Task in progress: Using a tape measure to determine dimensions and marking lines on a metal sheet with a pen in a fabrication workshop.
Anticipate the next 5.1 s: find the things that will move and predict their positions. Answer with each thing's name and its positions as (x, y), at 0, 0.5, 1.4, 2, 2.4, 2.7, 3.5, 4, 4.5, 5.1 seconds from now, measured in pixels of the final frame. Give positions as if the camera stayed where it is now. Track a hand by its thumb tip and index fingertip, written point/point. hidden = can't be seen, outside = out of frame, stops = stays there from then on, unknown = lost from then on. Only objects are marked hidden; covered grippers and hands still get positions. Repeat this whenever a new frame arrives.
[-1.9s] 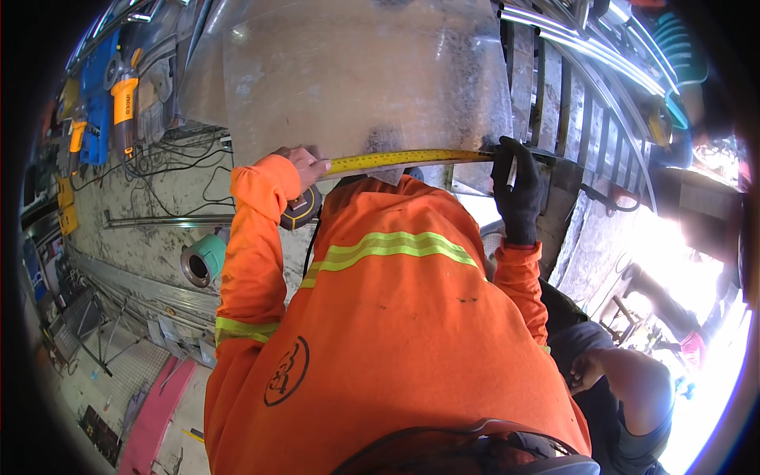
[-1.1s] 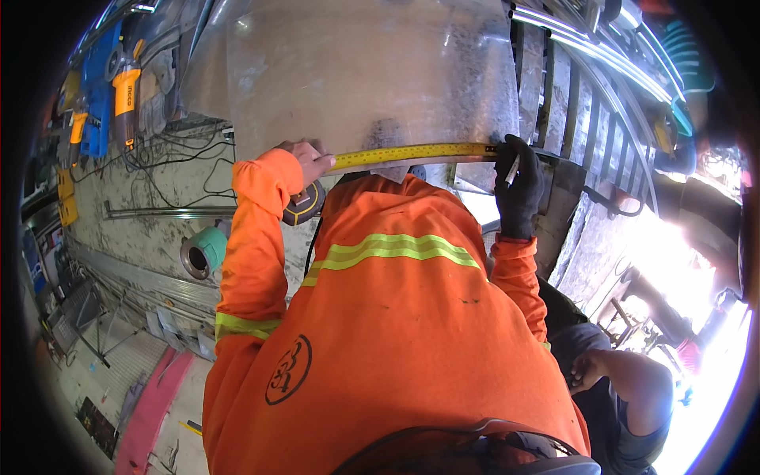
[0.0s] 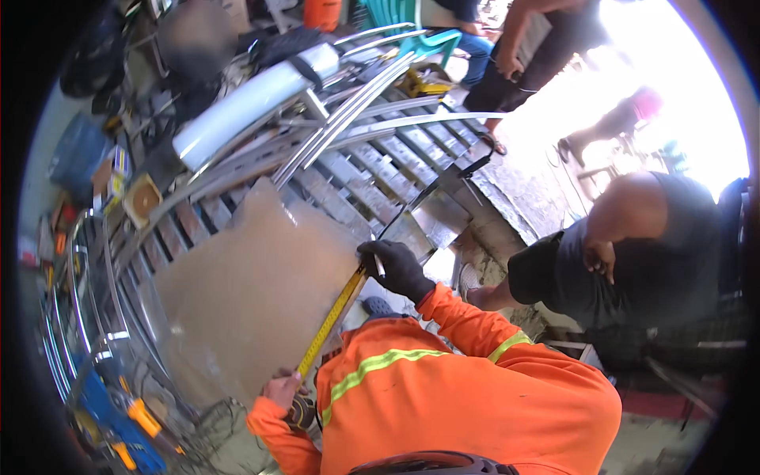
yellow tape measure: (321, 336) (275, 318) (234, 321) (244, 313) (267, 267) (271, 258) (275, 272) (275, 269) (276, 266) (272, 272)
white marker pen: (379, 265) (377, 255) (425, 276) (412, 312) (419, 331) (418, 333) (419, 351) (369, 232) (361, 217) (363, 218)
rectangular metal sheet: (261, 306) (257, 300) (261, 308) (263, 315) (279, 319) (285, 313) (290, 324) stops
left hand: (295, 374)/(300, 389) (252, 360)/(262, 374) (221, 360)/(236, 374) (224, 337)/(229, 354) (236, 282)/(233, 301) (237, 270)/(230, 288) (237, 282)/(228, 304) stops
right hand: (371, 265)/(363, 250) (369, 252)/(374, 239) (410, 267)/(406, 265) (396, 309)/(394, 304) (404, 326)/(403, 321) (404, 329)/(403, 322) (406, 345)/(407, 339) (357, 233)/(362, 215) (342, 214)/(337, 214) (341, 223)/(340, 229)

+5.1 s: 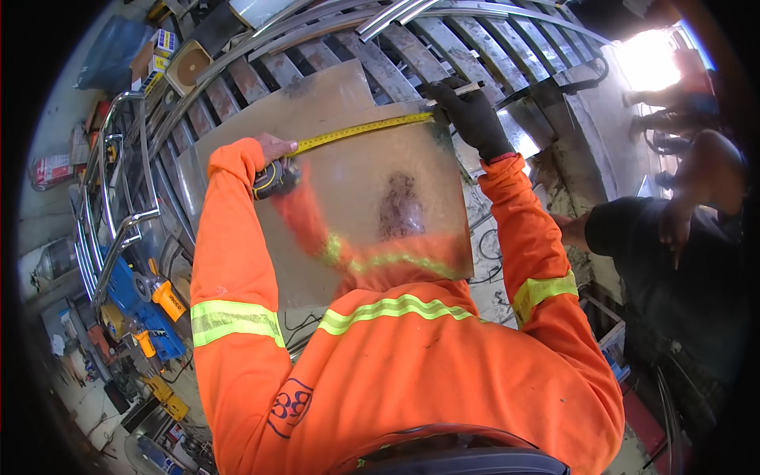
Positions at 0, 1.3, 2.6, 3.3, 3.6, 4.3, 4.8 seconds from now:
yellow tape measure: (338, 135) (338, 135) (242, 200) (261, 278) (263, 287) (267, 285) (371, 250)
white marker pen: (461, 90) (450, 90) (455, 196) (377, 108) (387, 132) (412, 173) (455, 170)
rectangular metal sheet: (350, 196) (350, 196) (316, 176) (288, 200) (277, 211) (257, 254) (255, 250)
left hand: (295, 144)/(281, 166) (298, 145)/(282, 166) (249, 232)/(266, 239) (274, 301)/(293, 299) (275, 308)/(292, 305) (278, 308)/(294, 306) (357, 285)/(357, 298)
right hand: (435, 90)/(430, 97) (425, 90)/(430, 104) (437, 190)/(450, 176) (362, 113)/(360, 83) (363, 133)/(378, 99) (390, 173)/(392, 144) (433, 167)/(424, 152)

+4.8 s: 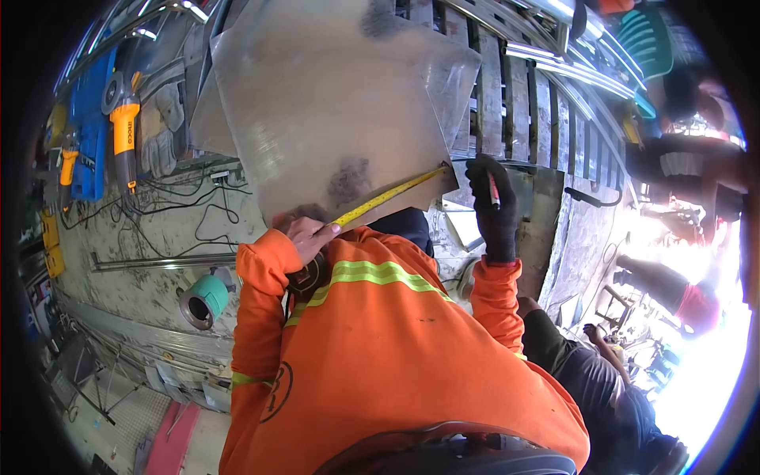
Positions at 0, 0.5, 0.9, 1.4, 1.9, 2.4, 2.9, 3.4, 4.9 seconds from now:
yellow tape measure: (368, 205) (371, 202) (364, 210) (369, 218) (369, 222) (367, 219) (366, 218) (366, 218) (324, 230)
white marker pen: (493, 190) (461, 201) (461, 211) (464, 209) (462, 208) (473, 202) (464, 193) (460, 195) (465, 204)
left hand: (337, 229)/(321, 242) (341, 222)/(326, 234) (335, 228)/(314, 241) (334, 233)/(305, 250) (335, 237)/(310, 254) (334, 235)/(306, 252) (332, 231)/(304, 246) (334, 232)/(308, 249) (281, 245)/(258, 259)
right hand: (479, 176)/(478, 160) (454, 193)/(456, 173) (443, 205)/(450, 186) (455, 200)/(454, 183) (448, 201)/(448, 185) (446, 190)/(432, 187) (437, 195)/(432, 190) (432, 200)/(427, 193) (436, 194)/(431, 186)

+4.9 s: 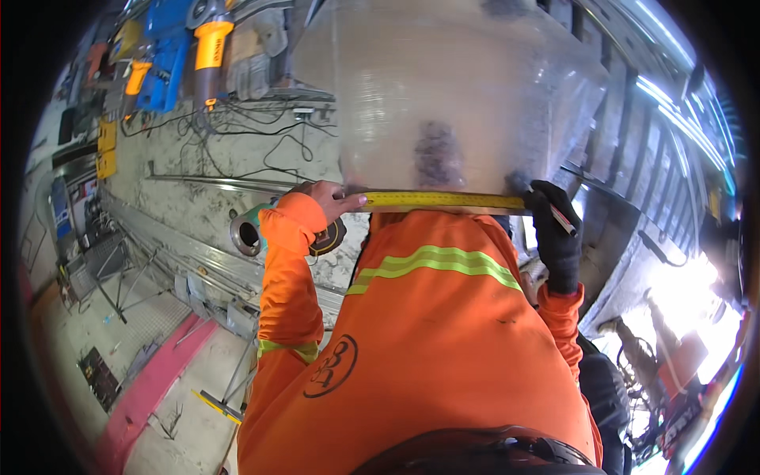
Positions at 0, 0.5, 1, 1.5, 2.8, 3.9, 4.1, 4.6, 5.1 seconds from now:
yellow tape measure: (416, 198) (383, 197) (377, 198) (378, 198) (376, 199) (371, 168) (379, 135) (383, 158) (416, 162)
white marker pen: (560, 218) (429, 181) (411, 181) (409, 182) (426, 188) hidden hidden (443, 164) (493, 184)
left hand: (365, 200)/(333, 207) (357, 198)/(344, 214) (360, 198)/(345, 216) (355, 200)/(345, 208) (348, 207)/(354, 211) (365, 200)/(372, 195) (376, 152)/(392, 162) (351, 139)/(386, 131) (313, 158)/(311, 157)
right hand: (537, 198)/(534, 188) (399, 180)/(392, 176) (383, 187)/(383, 184) (383, 188)/(381, 186) (397, 190)/(396, 186) (659, 214)/(656, 108) (624, 126)/(615, 86) (407, 178)/(414, 153) (463, 184)/(486, 151)

